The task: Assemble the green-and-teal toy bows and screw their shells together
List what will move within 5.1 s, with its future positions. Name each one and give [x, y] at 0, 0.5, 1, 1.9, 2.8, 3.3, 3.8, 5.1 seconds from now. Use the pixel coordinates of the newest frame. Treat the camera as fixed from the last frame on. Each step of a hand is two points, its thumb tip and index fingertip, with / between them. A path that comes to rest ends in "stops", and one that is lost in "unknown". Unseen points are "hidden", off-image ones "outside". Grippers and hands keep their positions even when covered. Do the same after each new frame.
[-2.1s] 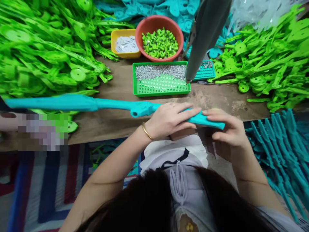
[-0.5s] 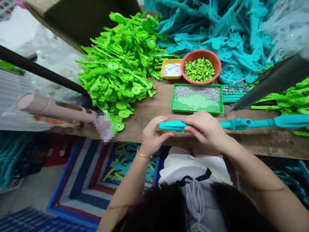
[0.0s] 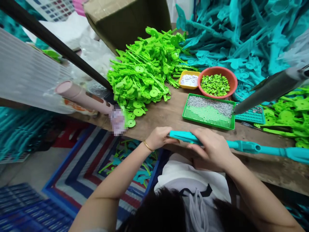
green-and-teal toy bow: [251, 148] [212, 134] [188, 129] [182, 113] [212, 130] [214, 135] [243, 144] [241, 145]
left hand: [178, 142]/[173, 137] [136, 123]/[141, 113] [263, 156]/[276, 134] [224, 138]/[235, 132] [214, 137]/[212, 128] [226, 145]/[226, 138] [171, 121]/[168, 117] [166, 129]/[163, 123]
right hand: [189, 149]/[189, 132] [271, 148]/[267, 141] [264, 159]/[264, 144] [262, 153]/[240, 141] outside [239, 148]/[237, 139] [243, 149]/[249, 133] unknown

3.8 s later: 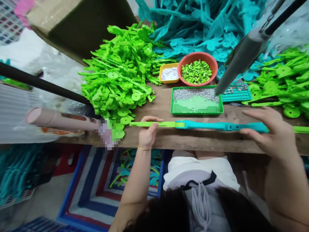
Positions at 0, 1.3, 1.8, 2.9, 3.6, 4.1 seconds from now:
green-and-teal toy bow: [231, 127] [229, 128] [149, 156] [130, 148] [165, 139] [165, 141]
left hand: [158, 122]/[154, 118] [154, 131]/[151, 125] [151, 165]/[146, 165] [131, 148]/[121, 145] [169, 140]/[159, 135] [169, 143]/[159, 138]

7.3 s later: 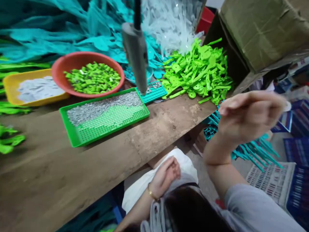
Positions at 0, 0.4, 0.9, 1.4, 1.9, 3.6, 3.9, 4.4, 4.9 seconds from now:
teal bow shell half: hidden hidden hidden hidden [273, 117] [225, 132] [216, 128] [199, 128] [200, 133]
left hand: [169, 156]/[170, 163] [151, 166]/[152, 166] [152, 166]/[152, 166] [152, 165]/[152, 166] [150, 166]/[148, 167] [189, 158]/[187, 159] [204, 156]/[198, 136] [206, 140]/[201, 138] [203, 146]/[200, 144]
right hand: [265, 101]/[250, 92] [246, 123]/[248, 123] [242, 122]/[245, 122] [240, 120]/[242, 119] [262, 114]/[266, 111] [229, 122]/[224, 125] [213, 126]/[212, 127] [235, 120]/[235, 116] [236, 118]/[236, 118]

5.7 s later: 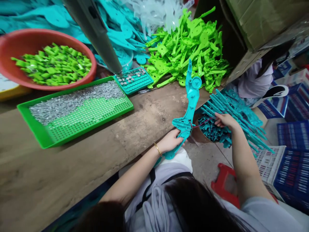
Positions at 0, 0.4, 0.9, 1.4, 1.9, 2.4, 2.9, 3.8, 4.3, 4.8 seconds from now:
teal bow shell half: [184, 125] [184, 128] [159, 145] [87, 209] [29, 185] [62, 173] [118, 148] [108, 155] stops
thin red-and-blue wire: hidden [242, 110] [208, 109] [88, 163] outside outside [64, 126] [76, 134] outside outside
left hand: [184, 141]/[187, 138] [185, 144]/[187, 141] [167, 169]/[166, 159] [105, 214]/[113, 205] [58, 183]/[64, 175] [90, 159]/[86, 153] [95, 181]/[94, 170] [92, 125]/[95, 130] outside outside
right hand: [216, 113]/[219, 117] [242, 104]/[237, 106] [201, 119]/[204, 104] [81, 189]/[64, 196] [44, 100]/[42, 91] [106, 146]/[106, 140] [119, 143]/[117, 140] [113, 169]/[101, 173] [134, 163]/[125, 165] [137, 149]/[129, 148]

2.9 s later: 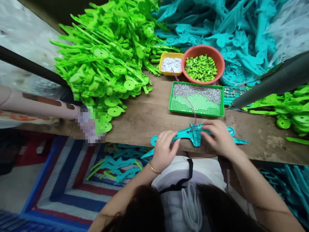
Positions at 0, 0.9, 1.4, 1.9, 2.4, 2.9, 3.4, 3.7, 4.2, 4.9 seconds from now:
thin red-and-blue wire: [188, 102] [190, 110] [161, 100] [159, 99] [197, 114] [204, 125] [197, 123] [197, 123] [196, 122] [199, 122]
left hand: [179, 144]/[181, 137] [203, 111]/[199, 114] [155, 76]/[156, 77] [148, 83]/[155, 83] [201, 114]/[214, 121] [203, 131]/[206, 132] [193, 124]/[198, 126] [196, 130]/[200, 123] [195, 124]/[189, 124] [196, 129]/[195, 131]
right hand: [203, 133]/[201, 129] [196, 147]/[191, 145] [203, 154]/[197, 150] [213, 147]/[207, 142] [202, 123]/[201, 113] [212, 118]/[214, 118] [206, 121]/[207, 118] [204, 124]/[205, 117] [205, 126]/[205, 118] [209, 126]/[208, 122]

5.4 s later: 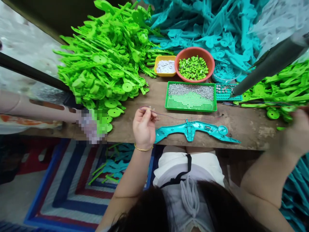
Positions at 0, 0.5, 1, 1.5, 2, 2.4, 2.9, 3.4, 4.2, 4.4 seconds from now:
thin red-and-blue wire: [222, 123] [258, 129] stops
left hand: [153, 110]/[151, 112] [191, 127]/[194, 126] [183, 129]/[185, 130] [183, 131]/[184, 130] [182, 132]/[183, 132] [183, 132]/[183, 131] [186, 134]/[185, 131] [186, 134]/[186, 133] [174, 128]/[176, 129] [172, 130]/[176, 126]

